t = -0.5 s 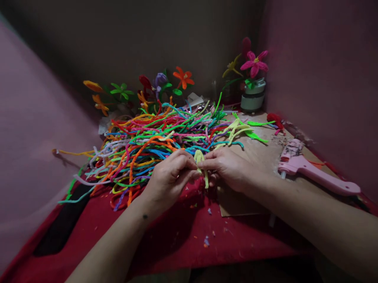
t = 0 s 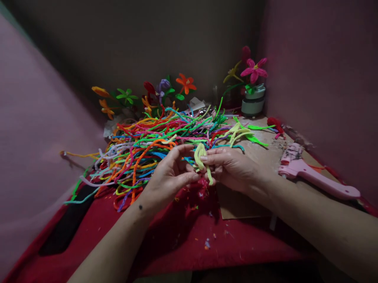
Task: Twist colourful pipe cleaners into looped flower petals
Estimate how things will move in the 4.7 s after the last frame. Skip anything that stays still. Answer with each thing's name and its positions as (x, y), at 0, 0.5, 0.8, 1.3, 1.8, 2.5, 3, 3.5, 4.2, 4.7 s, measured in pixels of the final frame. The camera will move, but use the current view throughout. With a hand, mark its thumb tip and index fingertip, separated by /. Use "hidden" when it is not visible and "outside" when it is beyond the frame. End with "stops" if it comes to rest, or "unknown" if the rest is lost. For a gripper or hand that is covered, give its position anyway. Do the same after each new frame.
left hand: (202, 173)/(196, 152) (201, 171)/(198, 173) (203, 181)/(200, 184) (204, 178)/(201, 172) (201, 165)/(199, 167) (195, 162)/(193, 167) (198, 166)/(194, 168) (200, 167)/(195, 168) (201, 168)/(199, 167) (199, 166)/(197, 165)
right hand: (201, 163)/(202, 165) (202, 162)/(204, 161) (201, 164)/(203, 166) (200, 162)/(202, 165) (199, 165)/(202, 168) (195, 174)/(197, 171) (200, 158)/(203, 162) (202, 159)/(203, 164) (202, 162)/(204, 167) (197, 161)/(200, 168)

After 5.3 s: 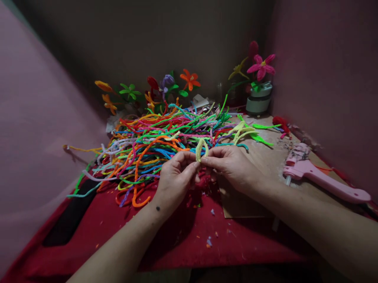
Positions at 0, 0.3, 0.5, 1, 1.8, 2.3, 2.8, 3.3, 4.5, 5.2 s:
pale yellow pipe cleaner petal: (201, 151) (202, 152) (203, 155) (207, 160) (206, 158) (204, 160) (207, 170) (209, 164) (202, 155) (200, 157)
left hand: (204, 163)/(201, 162) (200, 161)/(201, 161) (204, 163)/(204, 165) (205, 167)/(201, 164) (203, 163)/(198, 160) (209, 170)/(206, 172) (214, 179)/(207, 188) (213, 177)/(208, 183) (204, 165)/(199, 170) (204, 169)/(201, 171)
right hand: (201, 160)/(206, 167) (200, 158)/(207, 162) (203, 155)/(205, 158) (200, 158)/(205, 162) (202, 158)/(208, 161) (204, 154)/(205, 159) (204, 157)/(210, 163) (205, 152)/(211, 157) (202, 162)/(208, 166) (203, 163)/(204, 169)

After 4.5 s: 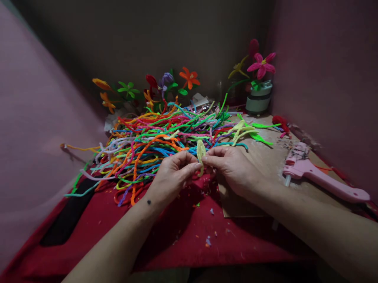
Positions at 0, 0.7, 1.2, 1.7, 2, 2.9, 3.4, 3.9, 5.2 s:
pale yellow pipe cleaner petal: (201, 154) (199, 156) (196, 158) (194, 157) (196, 158) (196, 165) (196, 167) (195, 168) (200, 160)
left hand: (203, 165)/(198, 169) (203, 169)/(200, 171) (201, 160)/(201, 164) (196, 158)/(196, 161) (200, 160)/(200, 161) (201, 164)/(199, 170) (201, 163)/(200, 173) (201, 167)/(202, 175) (197, 150)/(196, 158)
right hand: (202, 161)/(208, 165) (202, 162)/(204, 169) (203, 165)/(205, 174) (208, 167)/(201, 170) (202, 166)/(203, 172) (197, 175)/(199, 181) (196, 176)/(200, 181) (198, 180)/(199, 182) (198, 165)/(210, 174)

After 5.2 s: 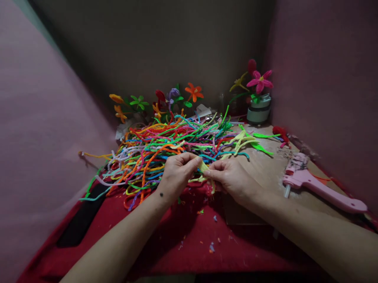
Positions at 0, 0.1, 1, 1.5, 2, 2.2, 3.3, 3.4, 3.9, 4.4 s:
pale yellow pipe cleaner petal: (204, 169) (205, 167) (209, 154) (209, 154) (208, 155) (207, 156) (213, 153) (214, 153) (208, 155) (203, 165)
right hand: (203, 173)/(214, 182) (204, 172)/(214, 182) (207, 159)/(213, 169) (208, 158)/(213, 167) (206, 163)/(207, 168) (205, 162)/(208, 168) (212, 163)/(216, 163) (211, 163)/(215, 162) (207, 162)/(214, 169) (209, 178)/(214, 182)

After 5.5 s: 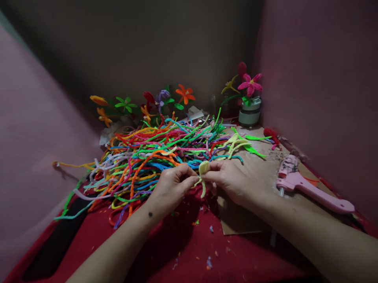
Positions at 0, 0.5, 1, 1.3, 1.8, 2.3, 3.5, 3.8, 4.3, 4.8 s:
pale yellow pipe cleaner petal: (204, 170) (204, 170) (204, 168) (204, 169) (207, 167) (205, 168) (207, 165) (215, 140) (233, 140) (233, 140)
long pale yellow pipe cleaner: (171, 193) (171, 193) (171, 193) (171, 193) (171, 193) (171, 193) (171, 193) (171, 193) (203, 183) (200, 183)
left hand: (199, 178)/(198, 184) (200, 185)/(197, 193) (197, 172)/(197, 180) (201, 179)/(198, 185) (202, 183)/(199, 189) (199, 181)/(203, 192) (204, 179)/(196, 185) (212, 154)/(207, 161) (226, 132)/(221, 137) (188, 187)/(188, 195)
right hand: (206, 181)/(207, 183) (203, 182)/(202, 185) (199, 173)/(201, 176) (200, 173)/(202, 181) (202, 175)/(201, 178) (200, 178)/(202, 181) (204, 171)/(203, 172) (205, 165)/(206, 169) (216, 154)/(217, 170) (209, 162)/(216, 179)

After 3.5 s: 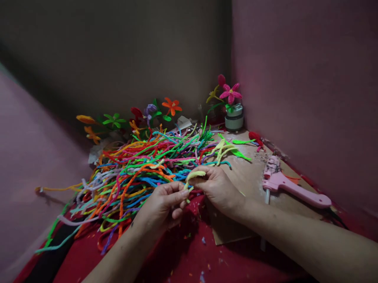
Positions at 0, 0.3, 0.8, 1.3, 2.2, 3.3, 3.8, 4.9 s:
pale yellow pipe cleaner petal: (194, 175) (198, 151) (218, 149) stops
long pale yellow pipe cleaner: hidden (174, 201) (187, 195) (188, 195) (188, 178) (178, 171) (176, 184) (183, 231)
left hand: (192, 191)/(185, 198) (197, 165)/(192, 172) (209, 142)/(206, 146) (179, 199)/(179, 208) (175, 199)/(164, 211) (148, 175)/(148, 176) (132, 173)/(128, 184) (157, 181)/(164, 175)
right hand: (189, 182)/(189, 184) (193, 176)/(194, 179) (201, 164)/(203, 180) (194, 172)/(203, 189) (207, 151)/(206, 152) (216, 145)/(215, 145) (210, 153)/(212, 151) (193, 172)/(188, 175)

